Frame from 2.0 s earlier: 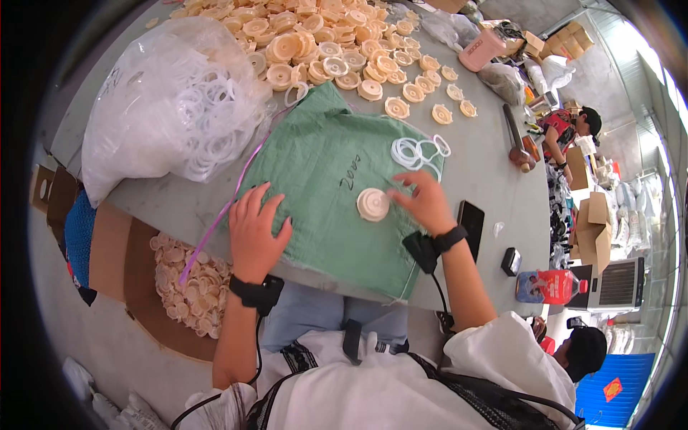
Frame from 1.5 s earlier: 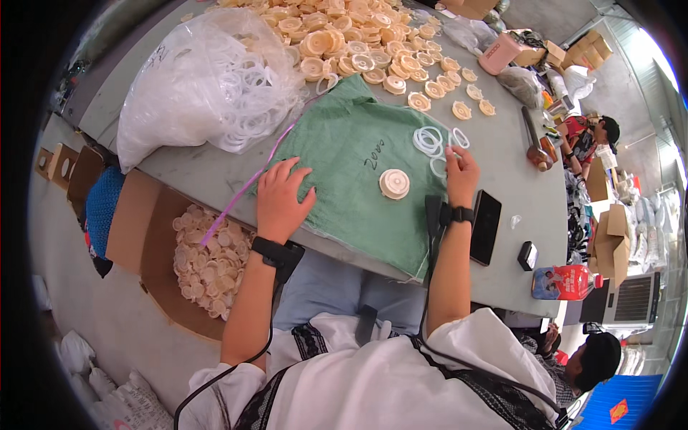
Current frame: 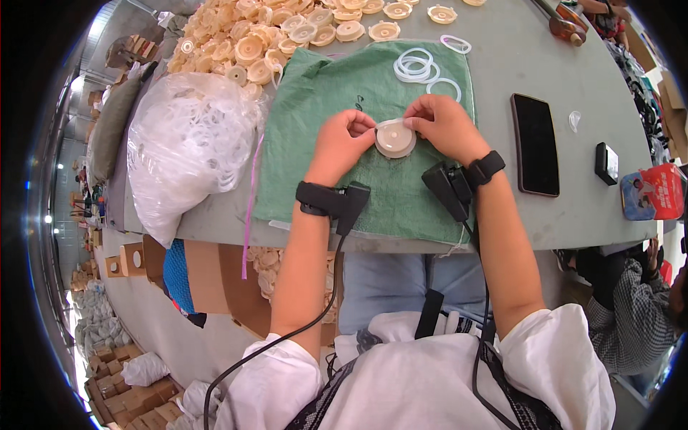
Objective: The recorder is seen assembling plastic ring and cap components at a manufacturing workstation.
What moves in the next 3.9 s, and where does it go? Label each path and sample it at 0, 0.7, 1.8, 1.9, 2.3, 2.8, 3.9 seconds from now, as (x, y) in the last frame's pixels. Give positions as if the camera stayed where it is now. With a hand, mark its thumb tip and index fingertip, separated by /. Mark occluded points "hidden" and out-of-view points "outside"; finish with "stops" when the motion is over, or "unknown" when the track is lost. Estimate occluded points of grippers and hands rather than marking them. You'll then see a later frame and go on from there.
left hand: (373, 133)/(372, 126) (355, 110)/(355, 112) (346, 111)/(345, 115) (348, 110)/(347, 114) (348, 113)/(345, 113) (389, 83)/(380, 55) outside
right hand: (409, 125)/(411, 121) (408, 104)/(412, 100) (399, 118)/(395, 120) (402, 108)/(398, 111) (398, 109)/(399, 109) (408, 93)/(410, 92) (396, 114)/(398, 116)

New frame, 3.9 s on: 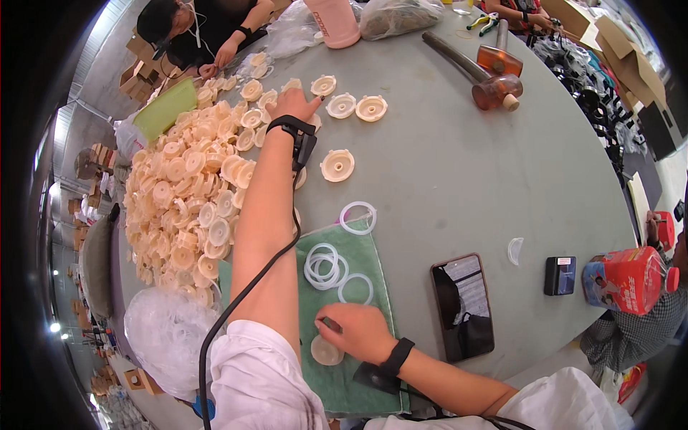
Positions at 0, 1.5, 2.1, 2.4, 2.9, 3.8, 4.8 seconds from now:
beige plastic cap: (291, 89) (303, 341) (304, 341) (305, 340) (307, 354) (302, 339) (294, 329)
translucent white ring: (356, 290) (356, 290) (356, 290) (356, 290) (316, 371) (305, 348) (295, 338)
left hand: (320, 101)/(303, 98) (284, 341)/(287, 332) (285, 341)/(288, 331) (285, 340)/(288, 330) (293, 354)/(287, 334) (290, 346)/(286, 339) (288, 344)/(276, 331)
right hand: (323, 325)/(326, 321) (324, 309)/(328, 303) (326, 307)/(329, 297) (344, 285)/(337, 273) (308, 356)/(302, 354) (315, 344)/(309, 333) (317, 344)/(303, 338)

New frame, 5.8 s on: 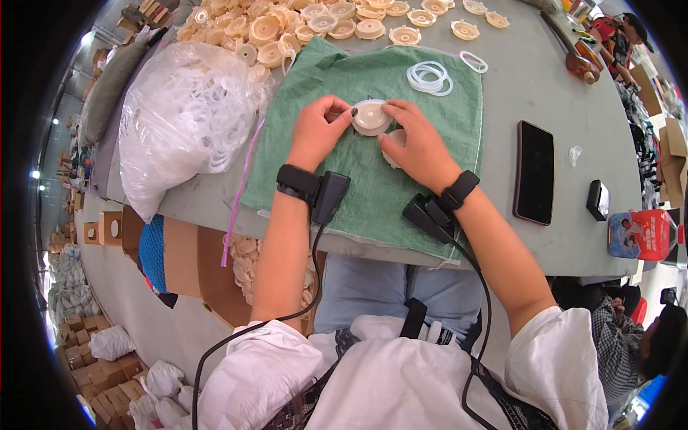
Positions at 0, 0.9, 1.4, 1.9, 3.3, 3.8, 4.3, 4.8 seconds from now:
beige plastic cap: (394, 148) (394, 148) (394, 148) (394, 148) (394, 148) (398, 148) (402, 147) (223, 254)
beige plastic cap: (371, 117) (372, 115) (375, 116) (371, 121) (328, 177) (403, 144) (402, 138) (228, 251)
translucent white ring: (371, 115) (372, 117) (381, 122) (386, 126) (340, 184) (440, 168) (432, 156) (231, 263)
left hand: (352, 114)/(348, 113) (351, 109)/(348, 107) (357, 105)/(356, 104) (362, 106)/(357, 107) (340, 191)/(320, 160) (412, 163)/(396, 121) (405, 161)/(402, 118) (238, 260)/(218, 239)
right hand: (384, 139)/(387, 109) (378, 140)/(390, 111) (379, 128)/(391, 103) (384, 124)/(388, 99) (391, 123)/(392, 106) (444, 81)/(430, 80) (442, 82)/(428, 82) (430, 92)/(420, 89)

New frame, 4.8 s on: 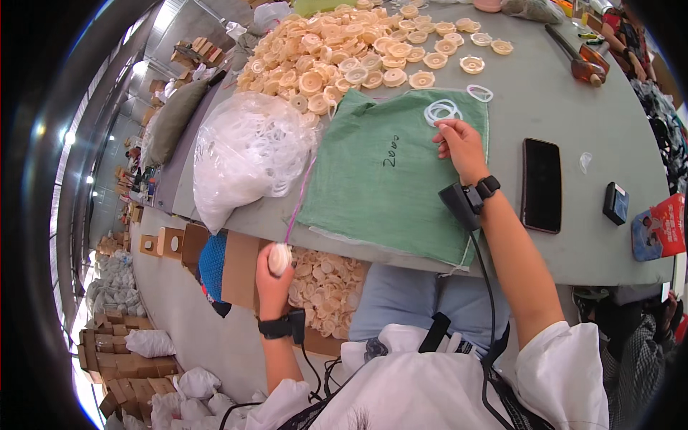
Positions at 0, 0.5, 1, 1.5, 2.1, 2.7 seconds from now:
left hand: (289, 267)/(275, 248) (340, 322)/(329, 314) (323, 255)/(323, 257) (349, 208)/(346, 208) (355, 209)/(351, 211) unknown
right hand: (442, 126)/(435, 125) (432, 134)/(426, 132) (434, 135)/(428, 133) (428, 142)/(424, 141) (418, 161)/(418, 157) unknown

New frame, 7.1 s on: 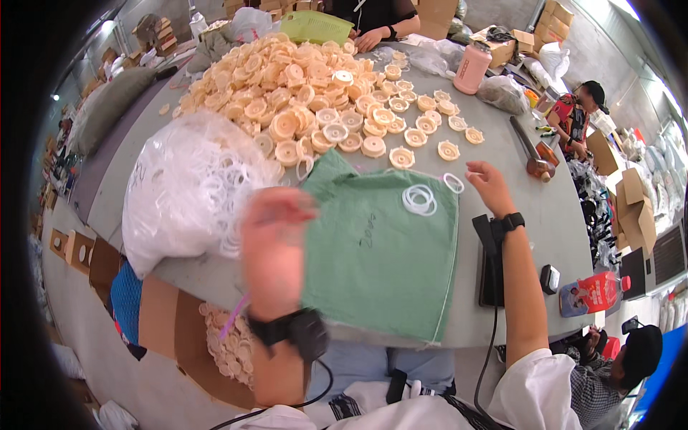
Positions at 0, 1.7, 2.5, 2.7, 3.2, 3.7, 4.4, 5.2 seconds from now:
beige plastic cap: hidden hidden hidden hidden (373, 78) (396, 112) (398, 226) (398, 226)
left hand: (236, 231)/(256, 203) (399, 173)/(411, 174) (400, 169)/(411, 171) (398, 169)/(409, 170) (400, 169)/(408, 174) (400, 166)/(410, 170) (391, 168)/(402, 172) (408, 197)/(410, 194)
right hand: (460, 172)/(461, 161) (422, 87)/(434, 92) (411, 68)/(420, 64) (400, 64)/(410, 58) (395, 69)/(392, 62) (433, 110)/(428, 101) (420, 212)/(426, 201) (432, 202)/(432, 193)

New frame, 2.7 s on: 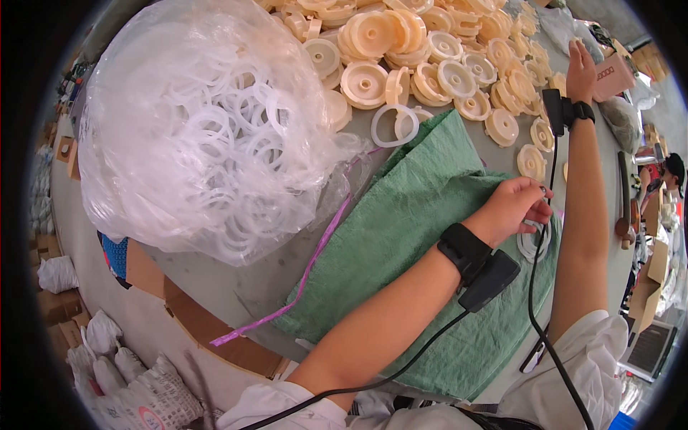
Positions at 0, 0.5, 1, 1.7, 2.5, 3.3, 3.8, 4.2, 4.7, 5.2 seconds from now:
beige plastic cap: hidden (550, 45) (613, 153) (515, 275) stops
translucent white ring: hidden hidden hidden (534, 240) (531, 255) (509, 265) (506, 263) (505, 258) (501, 260) (499, 262)
left hand: (542, 191)/(550, 197) (545, 193)/(549, 204) (549, 191)/(555, 202) (541, 191)/(544, 197) (540, 240)/(540, 231) (506, 261)/(507, 248) (502, 251)/(502, 243) (499, 238)/(496, 233) (501, 237)/(494, 231) (496, 212)/(492, 214)
right hand: (571, 44)/(578, 42) (584, 55)/(575, 40) (646, 190)/(642, 166) (535, 254)/(548, 244) (555, 255)/(559, 240) (520, 273)/(519, 260) (521, 265)/(521, 260) (524, 258)/(525, 251) (523, 254)/(525, 252) (547, 241)/(541, 246)

